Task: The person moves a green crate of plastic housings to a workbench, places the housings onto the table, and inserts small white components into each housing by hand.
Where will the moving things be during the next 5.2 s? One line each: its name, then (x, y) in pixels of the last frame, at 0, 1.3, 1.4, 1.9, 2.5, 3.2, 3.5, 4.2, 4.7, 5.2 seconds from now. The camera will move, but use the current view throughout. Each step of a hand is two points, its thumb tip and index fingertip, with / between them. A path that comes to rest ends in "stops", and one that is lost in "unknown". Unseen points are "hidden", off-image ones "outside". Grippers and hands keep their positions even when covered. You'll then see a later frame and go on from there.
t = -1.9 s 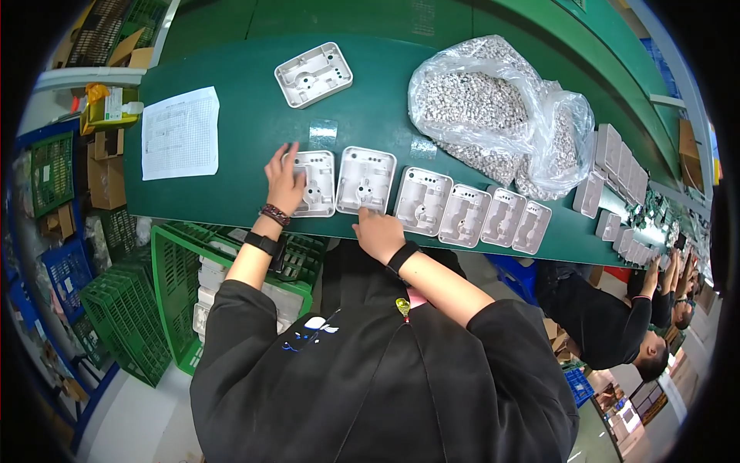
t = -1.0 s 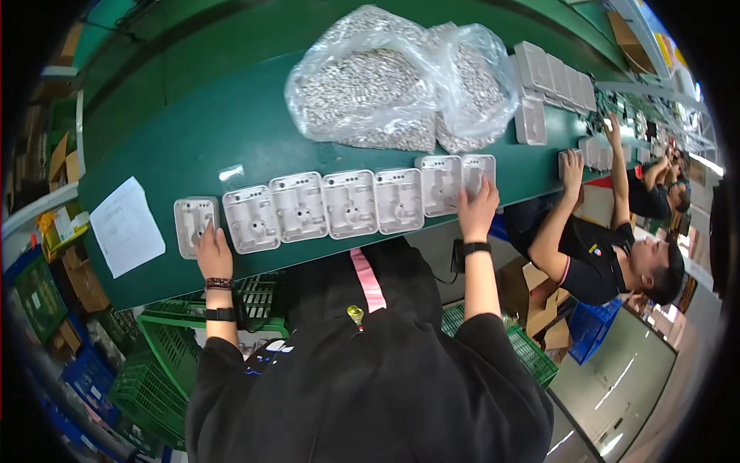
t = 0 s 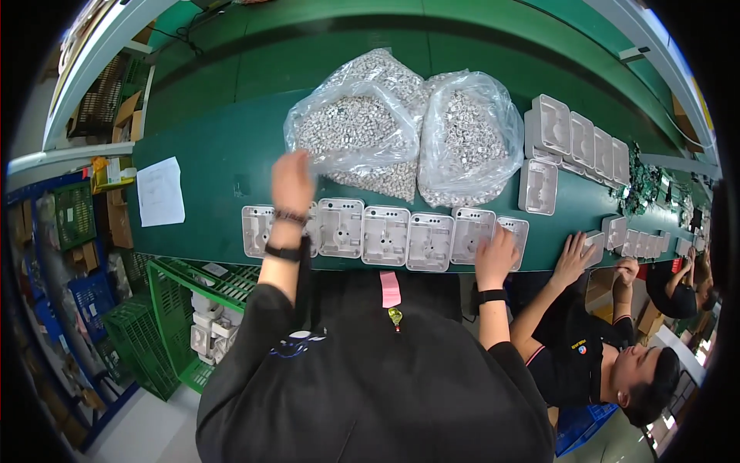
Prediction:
handful of small white components: hidden hidden hidden (379, 210) (383, 268) (433, 280) (413, 270) (372, 248) (379, 251) (437, 267)
left hand: (305, 162)/(305, 153) (356, 99)/(344, 93) (353, 95)/(342, 92) (374, 172)/(387, 198) (394, 242)/(397, 256) (446, 280)/(446, 274) (471, 277)/(468, 270) (386, 245)/(380, 244) (392, 249)/(386, 248) (452, 270)/(445, 272)
right hand: (482, 242)/(494, 227) (408, 255)/(406, 246) (408, 254)/(405, 245) (396, 241)/(402, 225) (385, 285)/(393, 277) (454, 284)/(461, 279) (477, 278)/(483, 276) (508, 228)/(509, 228) (510, 228)/(511, 225) (446, 280)/(450, 267)

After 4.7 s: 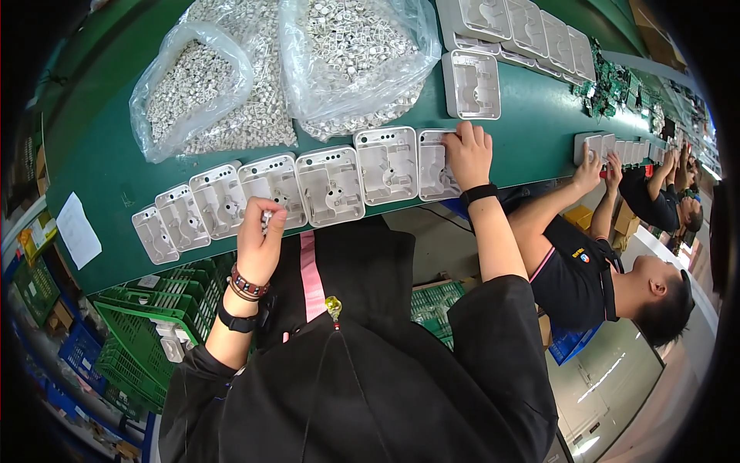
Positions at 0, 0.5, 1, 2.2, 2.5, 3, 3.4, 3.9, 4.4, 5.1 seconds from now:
handful of small white components: (266, 219) (339, 224) hidden (279, 208) (294, 226) (269, 235) (259, 218) (272, 226) (287, 234) hidden
left hand: (281, 211)/(275, 212) (359, 224)/(354, 226) (360, 225)/(356, 243) (291, 200)/(286, 198) (311, 218)/(316, 219) (296, 247)/(290, 240) (284, 217)/(278, 224) (257, 201)/(261, 215) (305, 230)/(310, 218) (351, 247)/(356, 211)
right hand: (447, 143)/(447, 139) (355, 240)/(354, 220) (364, 230)/(369, 218) (402, 143)/(397, 137) (335, 227)/(323, 206) (298, 254)/(296, 246) (340, 179)/(341, 176) (341, 161)/(344, 161) (334, 150)/(336, 152) (402, 93)/(397, 81)

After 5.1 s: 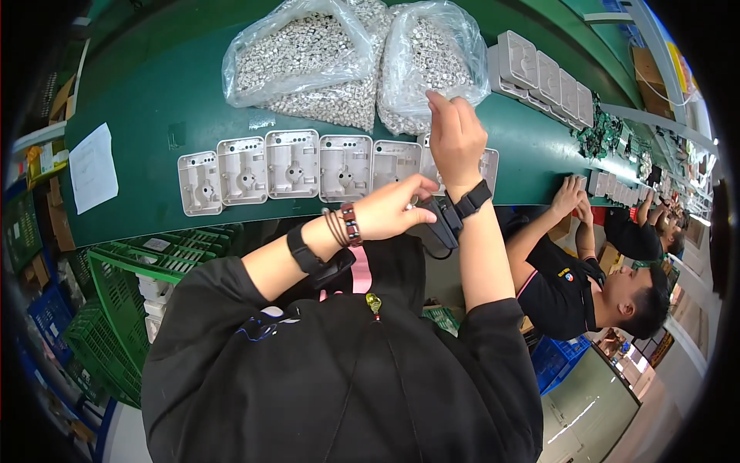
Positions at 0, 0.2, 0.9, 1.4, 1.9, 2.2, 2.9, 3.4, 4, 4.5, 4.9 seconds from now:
handful of small white components: hidden hidden (371, 194) (369, 206) (354, 209) (336, 201) (306, 188) (287, 182) (268, 187) (251, 191) (238, 195)
left hand: (428, 211)/(436, 184) (419, 228)/(428, 207) (362, 153)/(392, 168) (370, 163)/(390, 183) (364, 183)/(369, 196) (358, 199)/(360, 211) (322, 186)/(319, 182) (295, 183)/(294, 173) (270, 187)/(263, 181) (218, 172)/(239, 175) (233, 173)/(242, 169)
right hand: (488, 108)/(485, 101) (477, 118)/(473, 114) (363, 204)/(373, 169) (375, 212)/(384, 197) (381, 196)/(387, 189) (370, 198)/(371, 192) (365, 149)/(364, 143) (355, 148)/(350, 141) (297, 188)/(297, 184) (312, 144)/(311, 138) (309, 147)/(302, 139)

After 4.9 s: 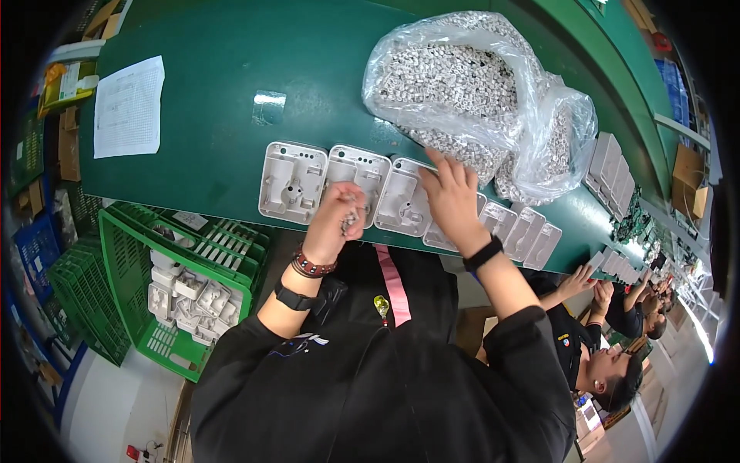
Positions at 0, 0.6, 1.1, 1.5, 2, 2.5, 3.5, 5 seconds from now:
handful of small white components: (348, 219) (341, 229) (336, 237) (324, 235) (290, 194) (266, 200) (220, 215) hidden
left hand: (346, 191)/(359, 190) (355, 205)/(358, 211) (350, 213)/(352, 228) (341, 209)/(344, 218) (283, 178)/(294, 174) (295, 183)/(314, 197) (187, 191)/(220, 183) (538, 227)/(551, 242)
right hand: (426, 185)/(424, 175) (362, 238)/(366, 211) (363, 238)/(363, 226) (368, 224)/(366, 217) (374, 163)/(374, 160) (313, 215)/(303, 203) (312, 158)/(310, 154) (517, 241)/(525, 234)

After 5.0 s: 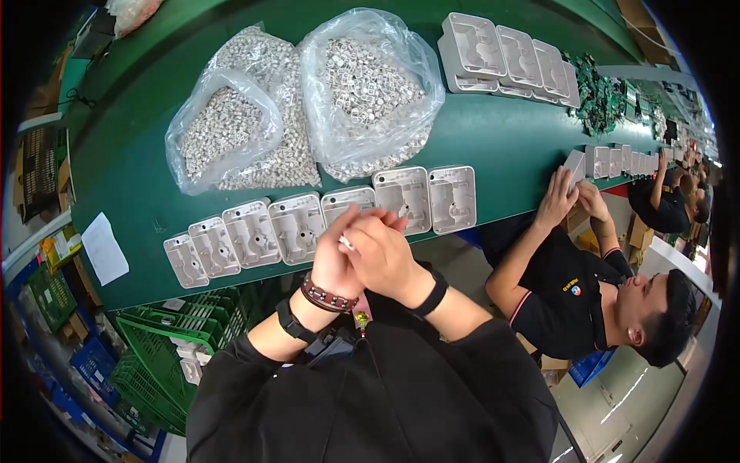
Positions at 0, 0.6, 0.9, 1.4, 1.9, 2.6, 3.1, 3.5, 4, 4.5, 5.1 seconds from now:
left hand: (347, 200)/(383, 205) (408, 206)/(411, 225) (380, 87)/(360, 84) (376, 84)/(353, 83) (442, 237)/(437, 247) (416, 220)/(417, 215) (411, 224)/(411, 217) (399, 229)/(400, 212) (403, 224)/(415, 210) (404, 223)/(408, 217) (407, 228)/(405, 218)
right hand: (337, 227)/(346, 214) (449, 227)/(443, 224) (454, 223)/(448, 222) (482, 194)/(484, 190) (445, 246)/(447, 241) (449, 190)/(448, 186) (435, 188)/(430, 186) (444, 190)/(433, 184) (428, 188)/(422, 186) (428, 187)/(420, 186) (442, 189)/(427, 185)

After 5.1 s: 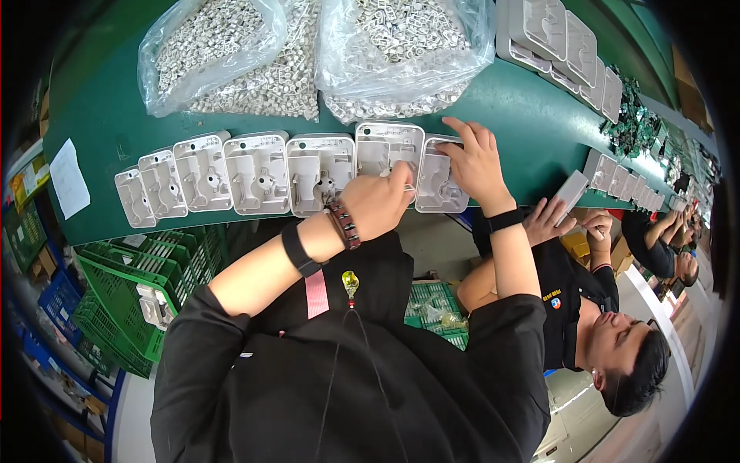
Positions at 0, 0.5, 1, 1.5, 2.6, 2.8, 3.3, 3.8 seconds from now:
left hand: (408, 193)/(408, 180) (366, 238)/(359, 243) (362, 191)/(362, 194) (357, 184)/(364, 155) (291, 202)/(294, 208) (296, 197)/(300, 185) (300, 193)/(306, 169) (235, 171)/(274, 165)
right hand: (455, 156)/(440, 147) (362, 248)/(357, 230) (387, 184)/(376, 172) (387, 138)/(383, 136) (297, 213)/(298, 203) (309, 180)/(308, 173) (325, 152)/(321, 149) (252, 213)/(248, 202)

